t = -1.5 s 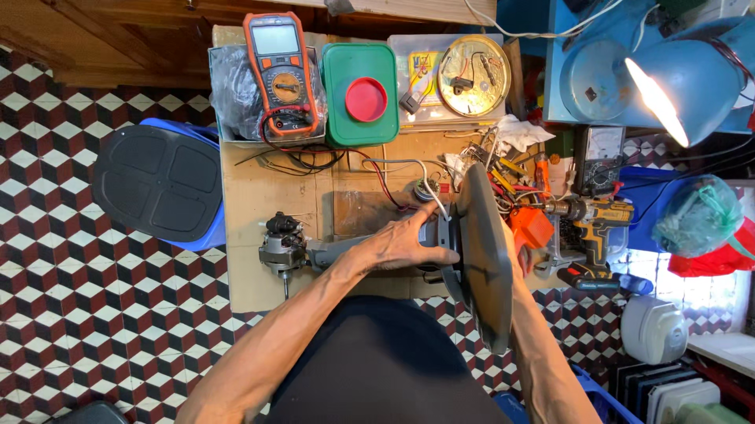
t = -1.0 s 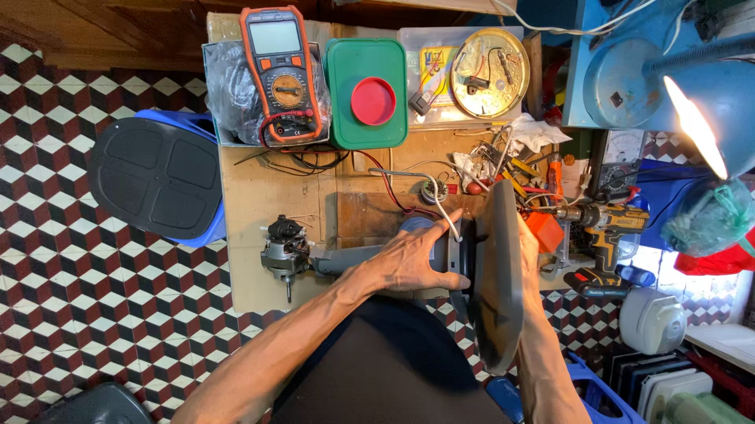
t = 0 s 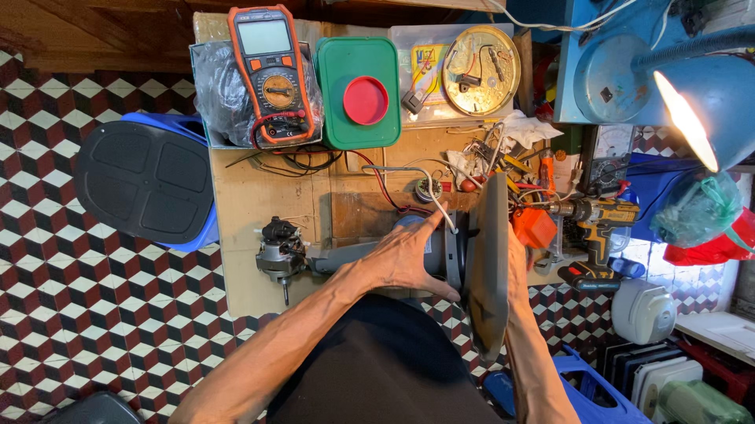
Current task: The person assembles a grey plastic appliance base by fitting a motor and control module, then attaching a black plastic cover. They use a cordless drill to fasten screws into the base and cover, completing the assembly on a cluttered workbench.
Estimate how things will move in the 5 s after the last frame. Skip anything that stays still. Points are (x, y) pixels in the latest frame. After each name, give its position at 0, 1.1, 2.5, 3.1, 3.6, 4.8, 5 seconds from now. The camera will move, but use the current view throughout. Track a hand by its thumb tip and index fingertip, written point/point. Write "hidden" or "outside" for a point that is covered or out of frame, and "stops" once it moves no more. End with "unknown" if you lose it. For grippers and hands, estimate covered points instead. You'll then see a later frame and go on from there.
grey fan column with motor and black cover: (357, 257) (366, 254) (361, 262) (379, 262) (381, 261) (378, 340) (376, 365)
grey plastic fan base: (488, 265) (470, 266) (491, 288) (522, 295) (487, 284) (482, 281) (494, 288)
left hand: (452, 303)/(444, 206) (446, 238)/(442, 234) (451, 318)/(450, 219) (416, 256)/(431, 231) (471, 227)/(433, 238) (372, 287)/(368, 288) (358, 337)/(371, 301)
right hand: (478, 234)/(478, 218) (485, 221)/(475, 207) (519, 268)/(491, 254) (542, 308)/(546, 284) (497, 304)/(501, 287) (500, 319)/(517, 286) (513, 329)/(531, 297)

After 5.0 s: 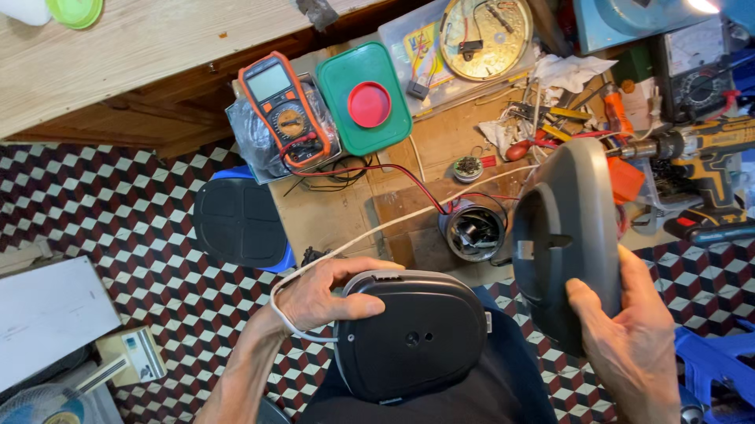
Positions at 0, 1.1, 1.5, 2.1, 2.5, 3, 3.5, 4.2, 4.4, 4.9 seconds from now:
grey fan column with motor and black cover: (407, 333) (386, 337) (385, 337) (390, 335) (391, 321) (387, 300) (387, 303) (383, 309) (374, 311) (387, 301)
grey plastic fan base: (566, 245) (503, 201) (503, 201) (503, 201) (503, 201) (503, 201) (503, 201) (505, 205) (509, 208) (542, 227)
left hand: (378, 306)/(398, 274) (334, 294)/(369, 278) (355, 316)/(342, 295) (364, 300)/(365, 309) (357, 285)/(357, 263) (349, 267)/(352, 251) (346, 268)/(348, 251) (338, 273)/(341, 252) (326, 274)/(330, 253) (336, 264)/(349, 244)
right hand: (573, 283)/(595, 243) (403, 296)/(394, 286) (387, 313)/(384, 302) (388, 304)/(385, 301) (440, 260)/(409, 265) (449, 276)/(427, 265) (459, 273)/(431, 275) (484, 243)/(515, 209) (474, 274)/(489, 246) (529, 300)/(533, 276)

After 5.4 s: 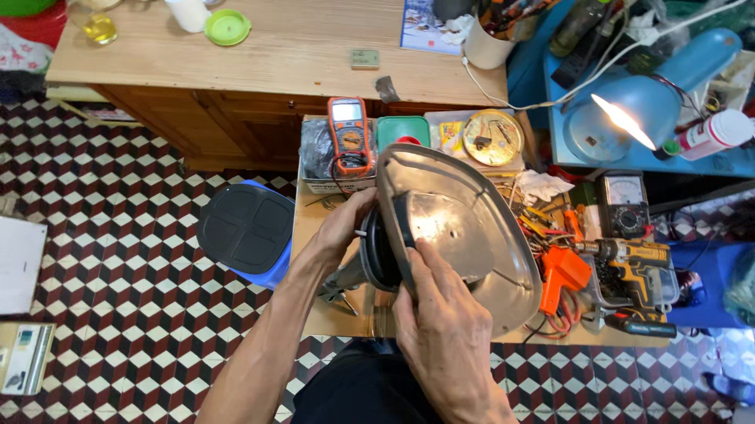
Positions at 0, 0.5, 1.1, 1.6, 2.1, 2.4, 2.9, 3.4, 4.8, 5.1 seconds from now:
grey fan column with motor and black cover: (357, 266) (320, 287) (343, 283) (429, 213) (414, 226) (411, 228) (339, 255) (412, 246) (433, 228) (427, 241)
grey plastic fan base: (454, 238) (437, 244) (449, 253) (557, 277) (570, 306) (555, 267) (451, 242) (498, 254) (576, 277) (632, 280)
left hand: (371, 187)/(396, 198) (322, 171)/(388, 189) (396, 209)/(396, 222) (406, 226)/(405, 215) (460, 220)/(446, 179) (450, 220)/(445, 180) (415, 252)/(404, 212) (426, 247)/(427, 199) (444, 233)/(436, 176) (443, 245)/(430, 186)
right hand: (405, 288)/(414, 249) (331, 278)/(346, 243) (558, 238)/(534, 232) (579, 260)/(559, 262) (577, 309)/(559, 308) (581, 274)/(561, 276) (513, 253)/(500, 261) (500, 278)/(481, 280) (559, 275)/(549, 263) (559, 305)/(557, 285)

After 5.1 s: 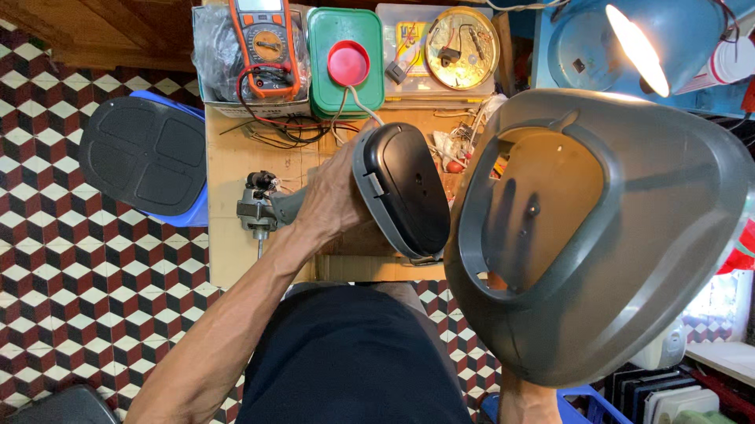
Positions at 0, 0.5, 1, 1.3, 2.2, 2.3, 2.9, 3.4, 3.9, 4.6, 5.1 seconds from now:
grey fan column with motor and black cover: (368, 194) (330, 157) hidden hidden hidden hidden hidden (239, 218) (223, 194) (215, 209) (249, 191)
grey plastic fan base: (590, 236) (428, 179) (312, 159) (288, 162) (240, 116) (250, 118) (333, 167) (365, 211) (359, 197) (338, 247) (347, 273)
left hand: (389, 197)/(373, 122) (356, 174)/(320, 105) (283, 145)/(259, 104) (243, 153)/(226, 115) (224, 124)/(211, 89) (229, 123)/(215, 89) (319, 162)/(295, 115) (325, 213)/(335, 171) (341, 232)/(320, 173) (331, 297)/(317, 244) (300, 337)/(284, 298)
right hand: (511, 268)/(511, 236) (407, 236)/(464, 142) (331, 177)/(342, 112) (330, 182)/(325, 116) (238, 143)/(274, 57) (232, 157)/(281, 57) (294, 168)/(347, 63) (332, 236)/(367, 109) (324, 208)/(311, 125) (261, 311)/(254, 268) (249, 336)/(248, 329)

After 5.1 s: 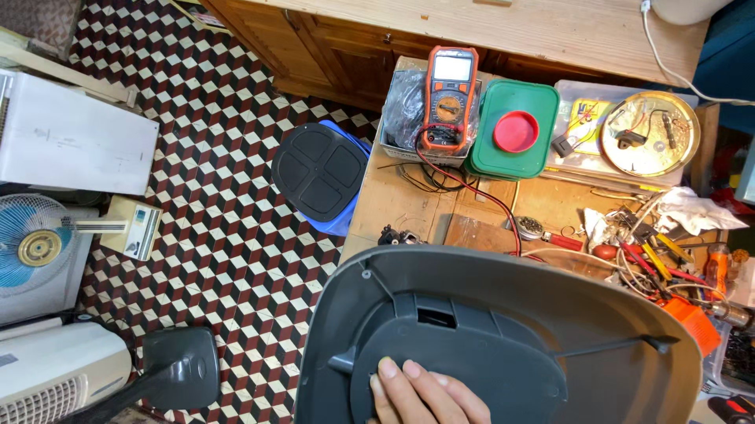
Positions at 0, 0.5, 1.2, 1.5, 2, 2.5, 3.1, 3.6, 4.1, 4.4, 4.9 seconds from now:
grey fan column with motor and black cover: (399, 238) (390, 249) (426, 263) (417, 272) (444, 293) (395, 279) (445, 287) (483, 226) (506, 196) (477, 233) (489, 269)
grey plastic fan base: (484, 359) (568, 337) (624, 296) (620, 331) (581, 190) (631, 259) (538, 133) (418, 101) (382, 116) (288, 195) (348, 221)
left hand: (410, 394)/(400, 345) (485, 350)/(484, 285) (543, 330)/(543, 261) (537, 335)/(541, 266) (517, 243)/(505, 184) (538, 278)/(518, 187) (491, 203)/(476, 149) (417, 222)/(412, 192) (371, 377)/(383, 354) (300, 235)/(331, 225) (354, 235)/(378, 237)
right hand: (378, 383)/(380, 377) (513, 350)/(507, 277) (643, 228)/outside (528, 212)/(648, 73) outside (568, 243)/(578, 126) outside (536, 231)/(486, 200) (560, 191)/(540, 170) (522, 232)/(514, 206) (510, 288)/(537, 260)

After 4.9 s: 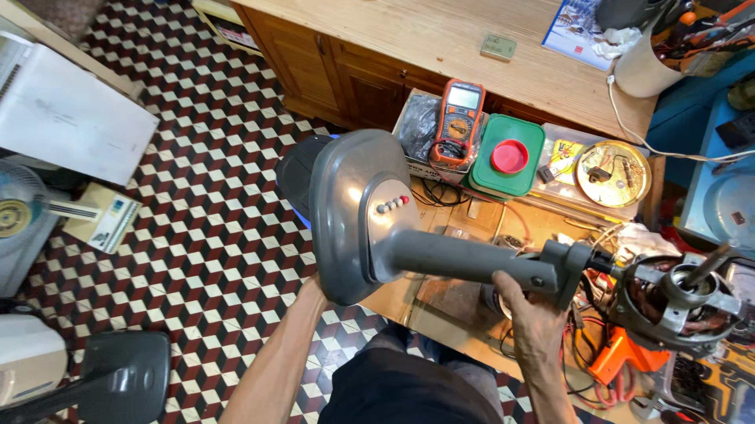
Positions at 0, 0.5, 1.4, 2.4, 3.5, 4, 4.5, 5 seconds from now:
grey fan column with motor and black cover: (484, 261) (458, 248) (376, 217) (358, 204) (381, 213) (361, 237) (352, 222) (350, 248)
grey plastic fan base: (360, 217) (374, 225) (350, 231) (346, 233) (351, 224) (339, 226) (337, 226) (334, 222)
left hand: (357, 236)/(376, 241) (361, 233)/(377, 234) (337, 266)/(360, 281) (384, 254)/(370, 263) (389, 253)/(361, 258) (364, 255)/(339, 246) (379, 265)/(336, 235) (382, 254)/(339, 231)
right hand: (501, 276)/(522, 258) (452, 259)/(466, 232) (344, 243)/(353, 227) (335, 232)/(344, 213) (367, 234)/(377, 218) (356, 260)/(360, 230) (343, 260)/(340, 219) (351, 290)/(341, 236)

